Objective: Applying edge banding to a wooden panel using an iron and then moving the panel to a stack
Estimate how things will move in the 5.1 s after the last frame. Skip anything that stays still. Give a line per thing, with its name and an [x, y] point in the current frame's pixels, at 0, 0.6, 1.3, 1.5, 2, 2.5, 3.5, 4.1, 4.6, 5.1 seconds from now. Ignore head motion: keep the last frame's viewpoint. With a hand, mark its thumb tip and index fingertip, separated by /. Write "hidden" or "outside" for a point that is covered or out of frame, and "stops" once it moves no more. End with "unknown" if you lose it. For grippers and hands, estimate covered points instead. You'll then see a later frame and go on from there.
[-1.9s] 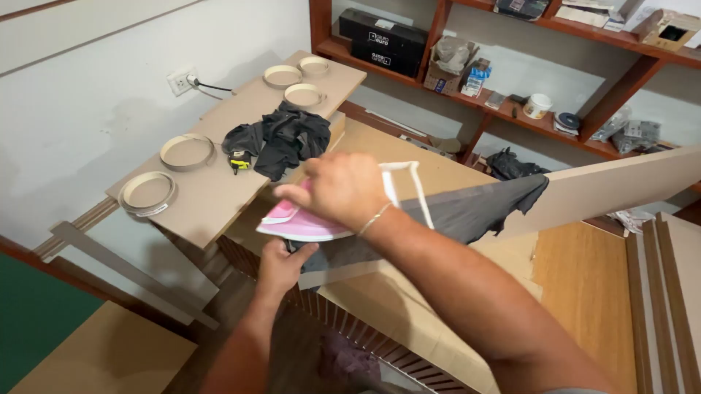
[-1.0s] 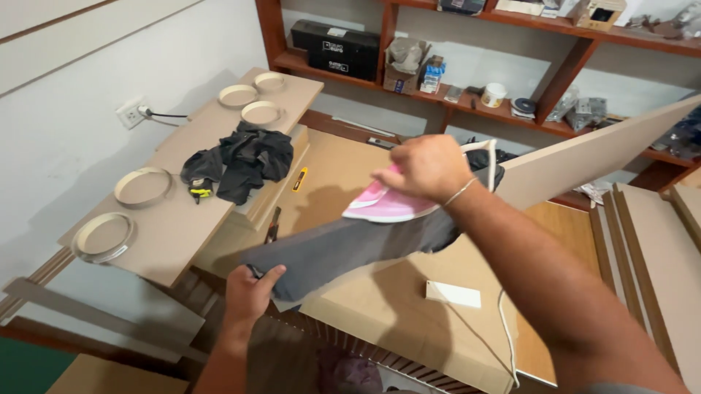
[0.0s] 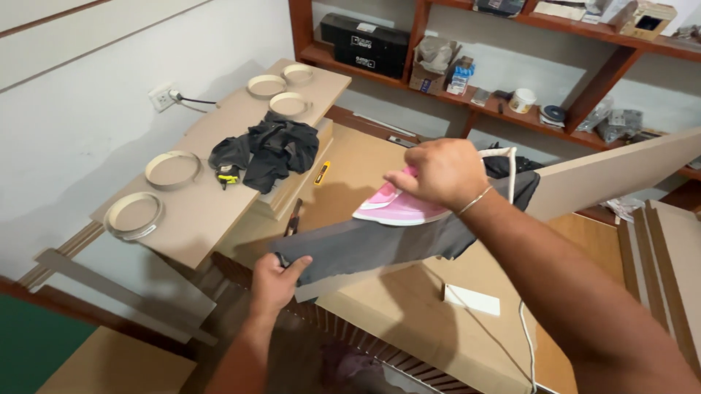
pink and white clothes iron: [409, 204] [296, 241] [342, 232] [393, 214] [463, 190] [375, 218] [317, 237] [457, 189] [423, 202] [310, 238]
dark gray cloth: [394, 241] [431, 226] [401, 251] [393, 245] [391, 239] [397, 247] [442, 222] [393, 238] [391, 242] [442, 224]
long beige wooden panel: [548, 194] [544, 201] [546, 201] [549, 197] [573, 189] [547, 198] [548, 197] [571, 184] [549, 193] [548, 199]
left hand: [306, 258]/[283, 281] [313, 250]/[297, 267] [311, 257]/[287, 277] [308, 257]/[283, 278] [307, 256]/[282, 280] [308, 257]/[282, 281] [307, 258]/[293, 271] [306, 258]/[279, 282] [307, 260]/[281, 285] [304, 258]/[289, 279]
right hand: [389, 178]/[417, 173] [264, 217]/[301, 207] [316, 211]/[349, 200] [371, 193]/[399, 184] [447, 166]/[474, 162] [354, 193]/[384, 187] [283, 214]/[321, 206] [442, 164]/[470, 163] [408, 177]/[436, 174] [277, 216]/[313, 205]

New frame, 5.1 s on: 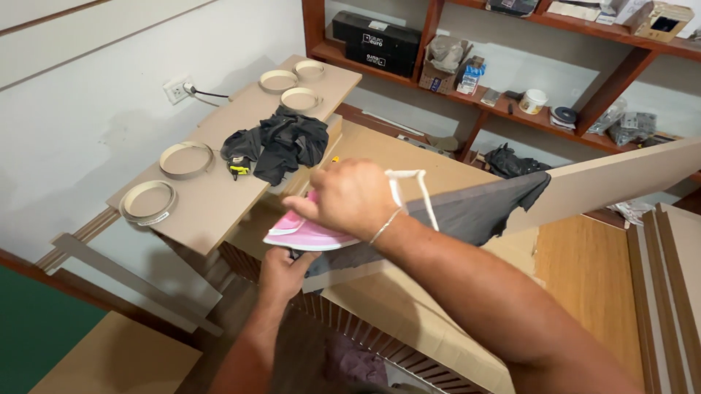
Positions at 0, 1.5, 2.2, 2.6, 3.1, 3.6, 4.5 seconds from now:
pink and white clothes iron: [322, 227] [300, 226] [300, 226] [299, 226] [299, 226] [299, 227] [394, 205]
dark gray cloth: [451, 219] [438, 216] [437, 216] [436, 217] [436, 217] [437, 217] [402, 240]
left hand: [313, 248]/[299, 268] [321, 239]/[308, 242] [322, 242]/[308, 238] [320, 242]/[308, 236] [319, 244]/[306, 237] [320, 241]/[308, 242] [315, 248]/[286, 270]
right hand: [291, 204]/[325, 195] [260, 205]/[298, 194] [260, 205]/[297, 193] [259, 206]/[298, 194] [259, 204]/[297, 194] [259, 205]/[296, 194] [376, 183]/[405, 177]

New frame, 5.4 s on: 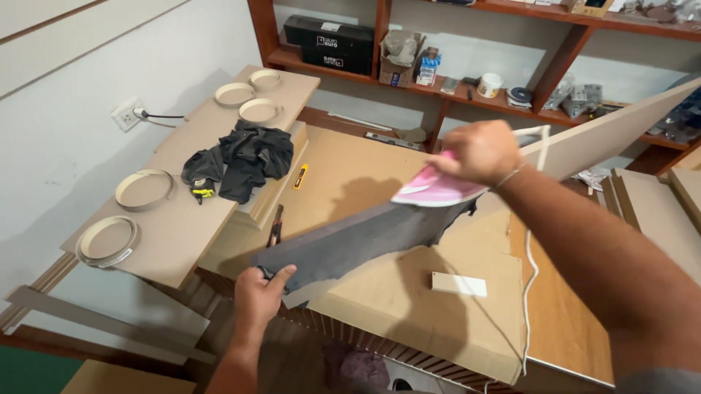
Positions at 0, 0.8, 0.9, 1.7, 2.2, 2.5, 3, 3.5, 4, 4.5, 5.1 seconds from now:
pink and white clothes iron: [444, 184] [440, 179] [434, 182] [367, 204] [319, 223] [290, 234] [280, 245] [335, 227] [411, 195] [457, 176] [390, 206]
dark gray cloth: [378, 234] [375, 232] [374, 235] [375, 241] [371, 245] [363, 249] [413, 217] [377, 249] [372, 239] [376, 236] [375, 246]
long beige wooden panel: [550, 161] [541, 163] [539, 165] [516, 178] [515, 180] [515, 180] [517, 179] [517, 180] [523, 173] [554, 164] [517, 178]
left hand: [292, 269]/[259, 293] [292, 266]/[269, 294] [291, 267]/[267, 296] [291, 266]/[266, 293] [291, 266]/[267, 292] [289, 267]/[268, 291] [294, 257]/[276, 275] [284, 275]/[280, 271] [283, 278]/[274, 281] [286, 277]/[277, 284] [290, 274]/[264, 301]
right hand: [425, 161]/[456, 160] [421, 152]/[446, 150] [415, 155]/[441, 153] [339, 176]/[366, 173] [285, 196]/[312, 189] [251, 212]/[285, 202] [242, 230]/[280, 214] [310, 207]/[342, 197] [396, 173]/[424, 166] [447, 150]/[472, 147] [375, 181]/[405, 175]

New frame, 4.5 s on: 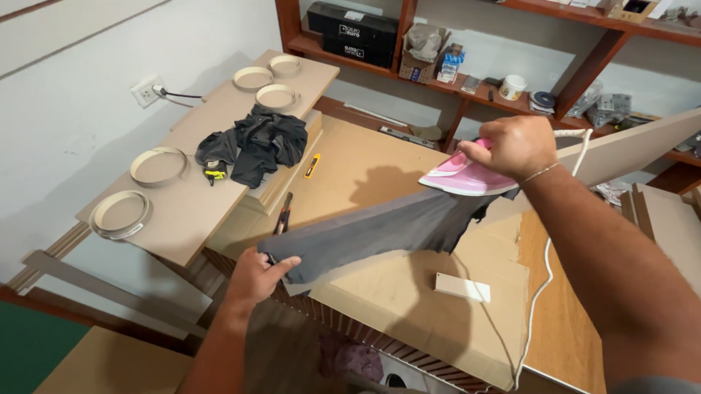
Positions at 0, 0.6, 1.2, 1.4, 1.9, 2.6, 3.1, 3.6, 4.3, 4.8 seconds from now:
pink and white clothes iron: [472, 174] [401, 199] [312, 225] [286, 233] [312, 223] [429, 182] [423, 182] [319, 220] [418, 241] [586, 253]
dark gray cloth: [383, 229] [380, 238] [428, 212] [418, 215] [431, 205] [382, 233] [379, 225] [369, 243] [319, 250] [386, 221]
long beige wooden panel: [574, 170] [534, 180] [530, 184] [528, 182] [532, 181] [544, 172] [537, 174] [530, 181] [542, 181] [529, 182]
left hand: [290, 262]/[282, 268] [295, 259]/[268, 283] [297, 259]/[270, 280] [299, 256]/[285, 237] [295, 255]/[272, 276] [285, 260]/[282, 262] [288, 261]/[277, 270] [296, 259]/[264, 281] [294, 259]/[274, 278] [280, 255]/[266, 259]
right hand: [464, 147]/[490, 146] [388, 172]/[419, 169] [283, 202]/[320, 192] [249, 212]/[288, 202] [278, 201]/[315, 195] [412, 153]/[438, 155] [410, 157]/[437, 154] [290, 197]/[325, 190] [413, 182]/[414, 204] [633, 249]/[608, 265]

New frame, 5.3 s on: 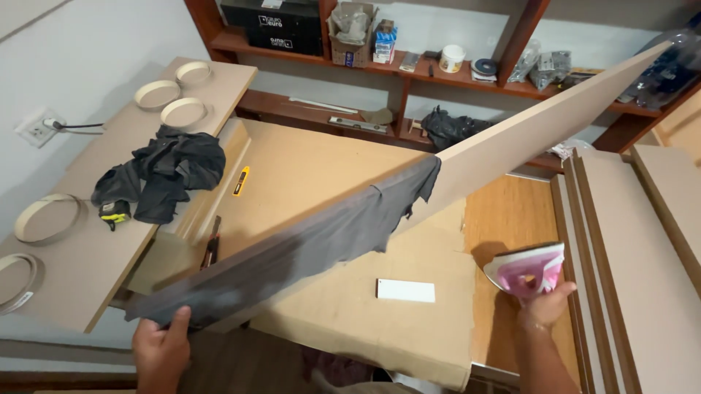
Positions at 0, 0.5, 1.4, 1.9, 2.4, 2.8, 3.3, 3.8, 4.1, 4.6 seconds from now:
pink and white clothes iron: [529, 271] [511, 285] stops
dark gray cloth: [312, 236] [321, 241] [217, 289] [132, 310] [119, 299] stops
long beige wooden panel: [449, 176] [447, 178] [420, 185] [385, 198] [397, 195] [394, 198] [411, 192] [420, 185] [409, 188] [374, 206]
small white rectangular block: [405, 290] [405, 290] [405, 290] [405, 290] [405, 290] [405, 290] [379, 273] [355, 198] [345, 201] [271, 241]
left hand: [182, 309]/[178, 329] [188, 310]/[182, 325] [164, 319]/[177, 333] outside [140, 247]/[146, 220] [174, 305]/[176, 281] [172, 298]/[162, 282] [180, 300]/[166, 290] [206, 291]/[191, 287] [217, 294]/[199, 292]
right hand: [577, 283]/[533, 280] [490, 257]/[487, 252] [195, 279]/[206, 248] [266, 258]/[269, 220] [279, 259]/[271, 215] [345, 284]/[350, 267] [375, 298]/[371, 272] [355, 217]/[337, 190] [332, 233]/[321, 199] [248, 279]/[243, 243]

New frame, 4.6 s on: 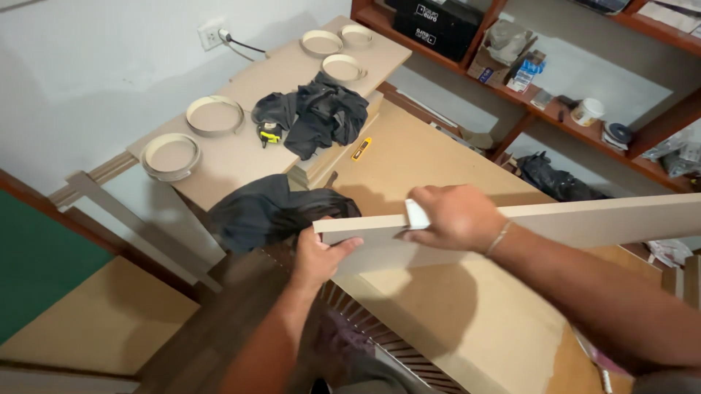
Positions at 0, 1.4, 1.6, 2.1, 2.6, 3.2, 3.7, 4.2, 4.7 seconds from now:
long beige wooden panel: [570, 224] [566, 230] [562, 230] [566, 233] [568, 235] [563, 227] [581, 228] [572, 233] [603, 228]
small white rectangular block: [421, 214] [348, 220] [332, 223] [330, 227] [330, 227] [368, 220] [364, 218] [472, 218] [529, 218]
left hand: [362, 241]/[348, 232] [292, 250]/[306, 226] [292, 258]/[308, 226] [295, 264]/[310, 230] [297, 263]/[309, 229] [342, 260]/[331, 228] [351, 250]/[341, 239] [350, 256]/[339, 249] [353, 251]/[338, 242]
right hand: [409, 240]/[413, 206] [332, 249]/[343, 203] [314, 251]/[334, 213] [318, 253]/[333, 217] [316, 254]/[333, 217] [329, 251]/[327, 192] [355, 250]/[349, 207] [447, 246]/[444, 203] [502, 238]/[505, 201]

